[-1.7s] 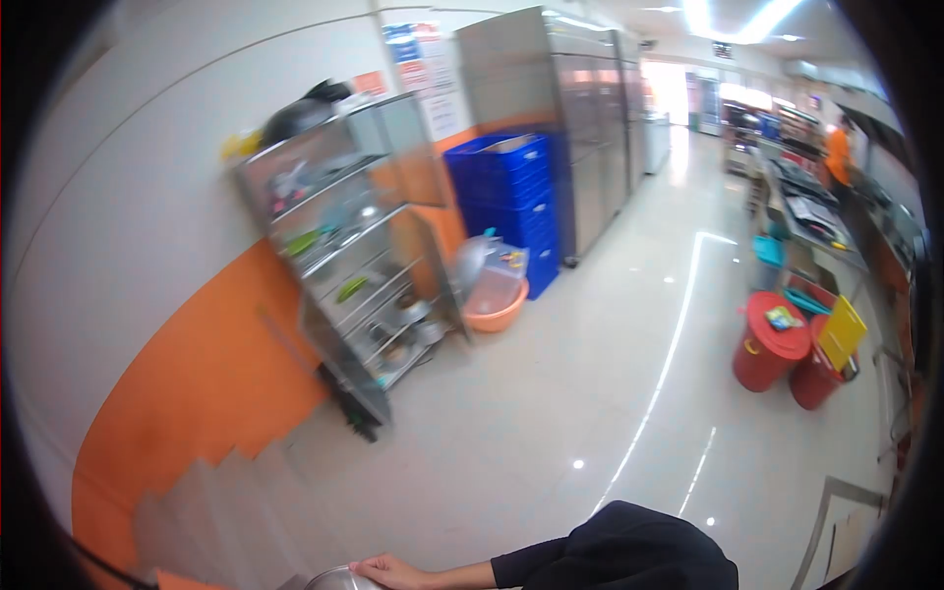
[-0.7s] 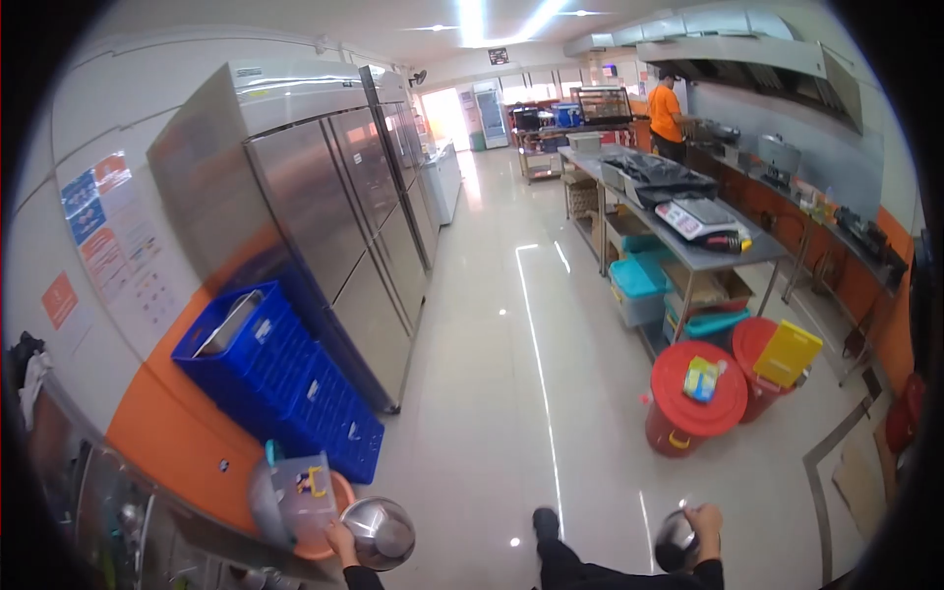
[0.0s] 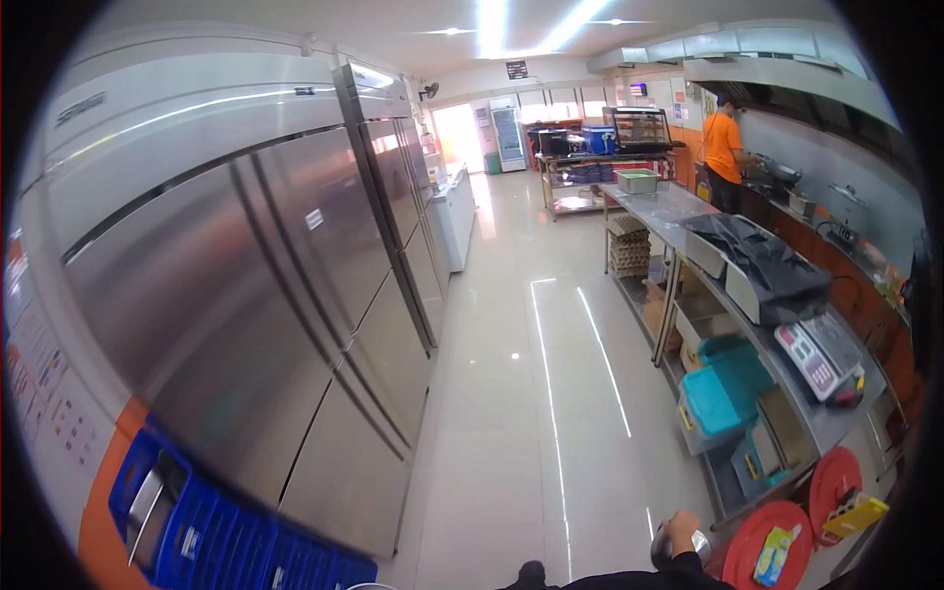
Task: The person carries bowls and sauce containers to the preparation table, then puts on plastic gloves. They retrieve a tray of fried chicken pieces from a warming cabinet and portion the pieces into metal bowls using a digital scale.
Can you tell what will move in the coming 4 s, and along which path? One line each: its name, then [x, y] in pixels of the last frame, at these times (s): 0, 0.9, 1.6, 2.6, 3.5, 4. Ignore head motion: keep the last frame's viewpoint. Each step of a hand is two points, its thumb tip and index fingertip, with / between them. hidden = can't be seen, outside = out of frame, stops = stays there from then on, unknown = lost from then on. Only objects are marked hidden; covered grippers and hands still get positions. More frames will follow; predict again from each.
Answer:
steel mixing bowl: [372, 587] [425, 299] [484, 190] [455, 167] [447, 182] hidden
steel mixing bowl: [671, 549] [556, 270] [497, 194] hidden [438, 183] [437, 187]
left hand: [355, 587]/[366, 585] [399, 289]/[405, 302] [478, 189]/[481, 191] [453, 167]/[451, 168] [449, 183]/[447, 182] [443, 187]/[437, 187]
right hand: [664, 522]/[678, 523] [557, 255]/[565, 259] [507, 185]/[504, 188] [451, 178]/[452, 184] [437, 168]/[436, 170] [441, 178]/[439, 180]

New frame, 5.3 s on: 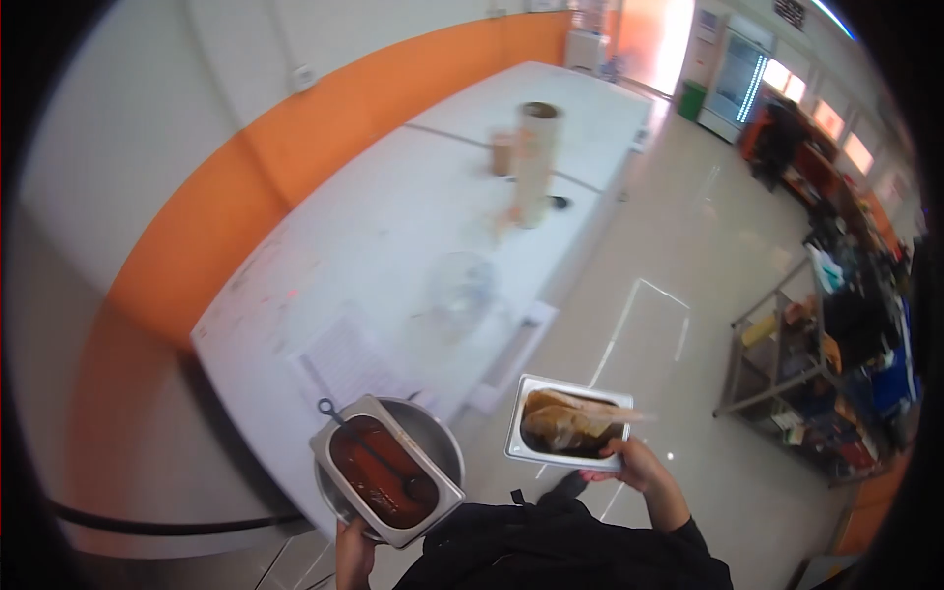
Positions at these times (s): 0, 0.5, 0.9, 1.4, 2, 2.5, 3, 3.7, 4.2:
steel mixing bowl: [420, 440] [681, 299] [744, 205] [773, 172] [814, 178] [847, 213] [875, 254] [902, 312] [906, 329]
steel pan of red sauce with ladle: [383, 471] [655, 307] [728, 199] [763, 166] [809, 169] [845, 204] [874, 245] [903, 305] [907, 323]
steel pan with plastic packet: [569, 423] [734, 332] [777, 249] [796, 210] [824, 209] [855, 238] [875, 268] [913, 325] [911, 340]
left hand: [367, 512]/[358, 489] [666, 321]/[650, 320] [729, 198]/[724, 200] [761, 167]/[762, 172] [805, 166]/[804, 170] [841, 199]/[841, 204] [871, 238]/[871, 241] [900, 297]/[900, 301] [906, 315]/[905, 318]
right hand: [606, 449]/[588, 442] [753, 352]/[740, 349] [788, 260]/[779, 264] [803, 214]/[796, 218] [825, 208]/[822, 211] [855, 234]/[853, 238] [876, 263]/[873, 265] [912, 322]/[911, 324] [913, 338]/[912, 341]

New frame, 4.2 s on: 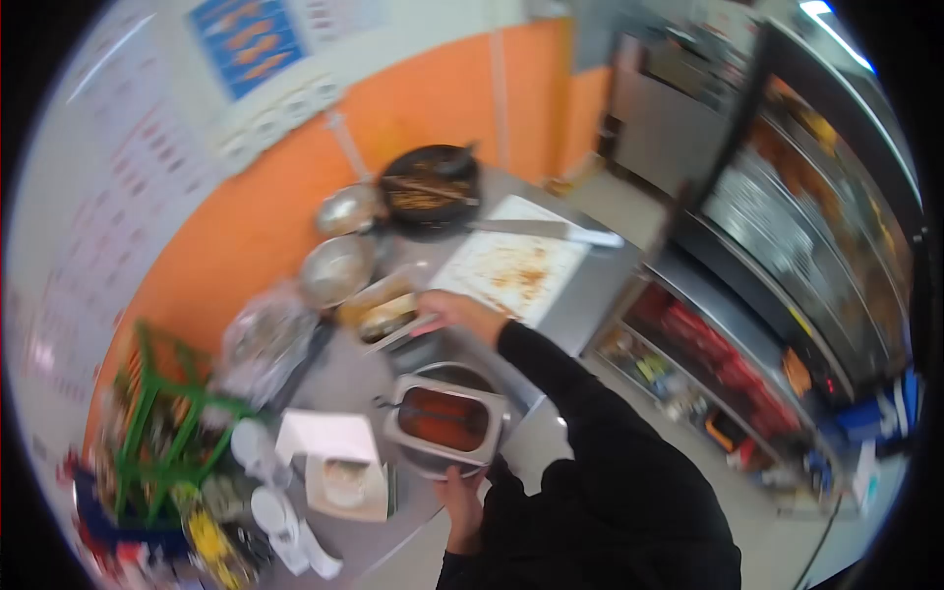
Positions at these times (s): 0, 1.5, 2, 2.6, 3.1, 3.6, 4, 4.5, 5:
steel mixing bowl: [451, 398] [429, 424] stops
steel pan of red sauce with ladle: [444, 419] hidden [417, 405] stops
pouch of dark red sauce: hidden [641, 375] [667, 392] [521, 393] [277, 395] [282, 375] [285, 365] stops
white takeout box with rice: [339, 466] [339, 466] [339, 466] [339, 466] [339, 466] [339, 469] [336, 466] [321, 465] [312, 461]
left hand: [455, 466]/[444, 452] [610, 491]/[605, 492] [651, 420]/[640, 408] [493, 470]/[495, 430] [393, 548]/[399, 521] [357, 525]/[357, 525] [365, 518]/[346, 517] [362, 495]/[350, 511] [316, 576]/[308, 564]
right hand: [411, 311]/[401, 306] [647, 378]/[645, 382] [712, 358]/[706, 366] [554, 360]/[581, 363] [252, 375]/[274, 361] [275, 362]/[277, 354] [290, 345]/[289, 338] [292, 342]/[286, 335] [250, 376]/[233, 369]

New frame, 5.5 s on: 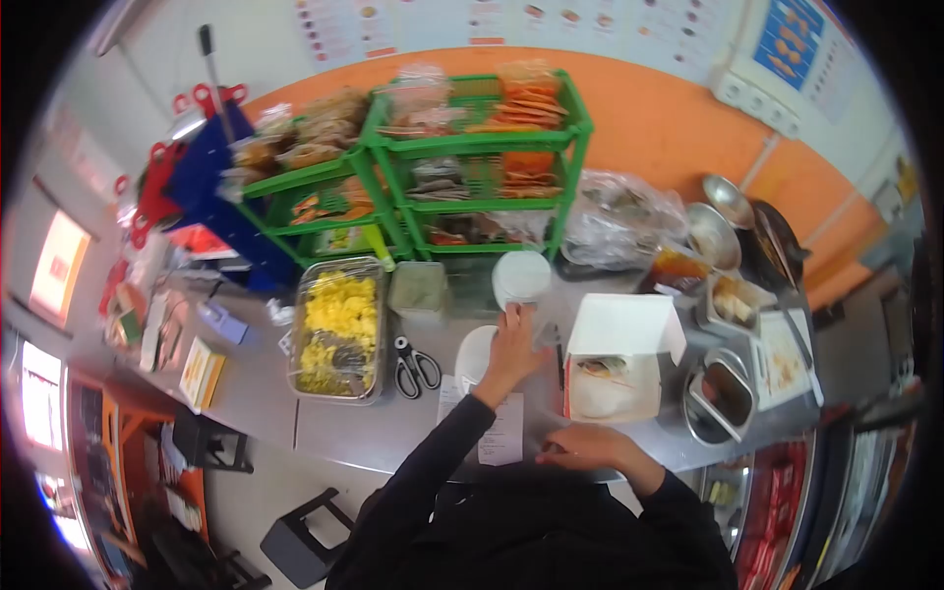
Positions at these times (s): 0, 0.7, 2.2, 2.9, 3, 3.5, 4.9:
steel pan of red sauce with ladle: [724, 394] [724, 394] [724, 394] [722, 392] [721, 392] [796, 377] [753, 382]
left hand: [537, 337]/[531, 309] [488, 414]/[495, 406] [525, 516]/[566, 515] [673, 459]/[655, 449] [689, 443]/[667, 434] [697, 437]/[673, 431] [618, 489]/[616, 484]
right hand: [542, 458]/[552, 452] [549, 418]/[572, 403] [592, 477]/[560, 492] [746, 413]/[741, 418] [744, 412]/[740, 414] [807, 405]/[803, 413] [763, 414]/[756, 431]

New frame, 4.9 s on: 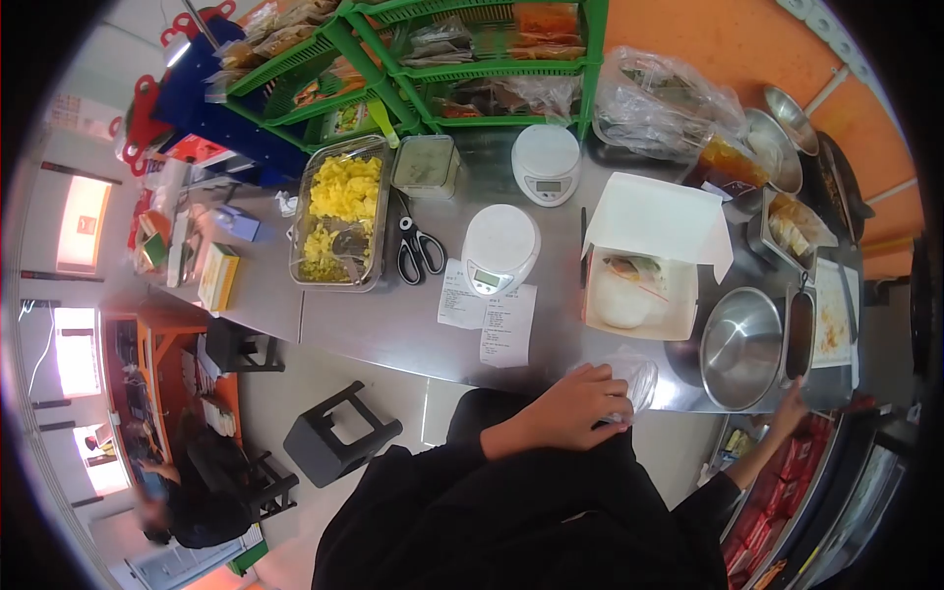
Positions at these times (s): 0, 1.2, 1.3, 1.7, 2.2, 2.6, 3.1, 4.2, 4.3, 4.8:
steel mixing bowl: [740, 348] [740, 348] [740, 348] [740, 348] [740, 348] [740, 348] [740, 348] [720, 380] [715, 387] [694, 435]
left hand: [622, 428]/[621, 420] [580, 447]/[580, 437] [582, 441]/[588, 431] [589, 444]/[601, 430] [596, 474]/[596, 471] [597, 498]/[595, 491] [613, 515]/[625, 510] [682, 389]/[678, 370] [679, 392]/[675, 375] [695, 420]/[695, 410]
right hand: [802, 376]/[791, 395] [604, 398]/[590, 375] [617, 395]/[599, 372] [658, 391]/[621, 366] [680, 395]/[675, 343] [641, 426]/[659, 333] [724, 415]/[745, 382] [724, 425]/[732, 432] [728, 426]/[738, 434] [708, 469]/[716, 463]

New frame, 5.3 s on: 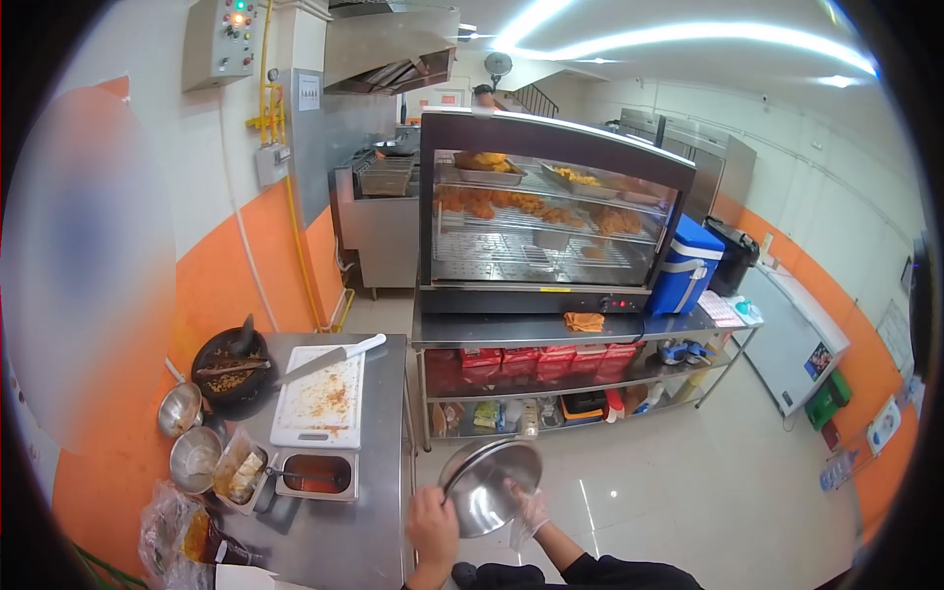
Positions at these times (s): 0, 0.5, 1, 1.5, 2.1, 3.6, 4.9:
steel mixing bowl: [460, 460] [506, 416] [526, 396] [547, 492] [452, 523] outside outside
steel mixing bowl: [494, 488] [531, 453] [548, 446] [564, 422] hidden hidden hidden
left hand: [446, 503]/[441, 499] [479, 452]/[477, 445] [489, 444]/[485, 441] [502, 485]/[499, 488] [407, 587]/[398, 571] unknown
right hand: [507, 484]/[509, 481] [579, 460]/[538, 451] [584, 447]/[543, 436] [604, 431]/[606, 406] [514, 477]/[517, 469] outside outside

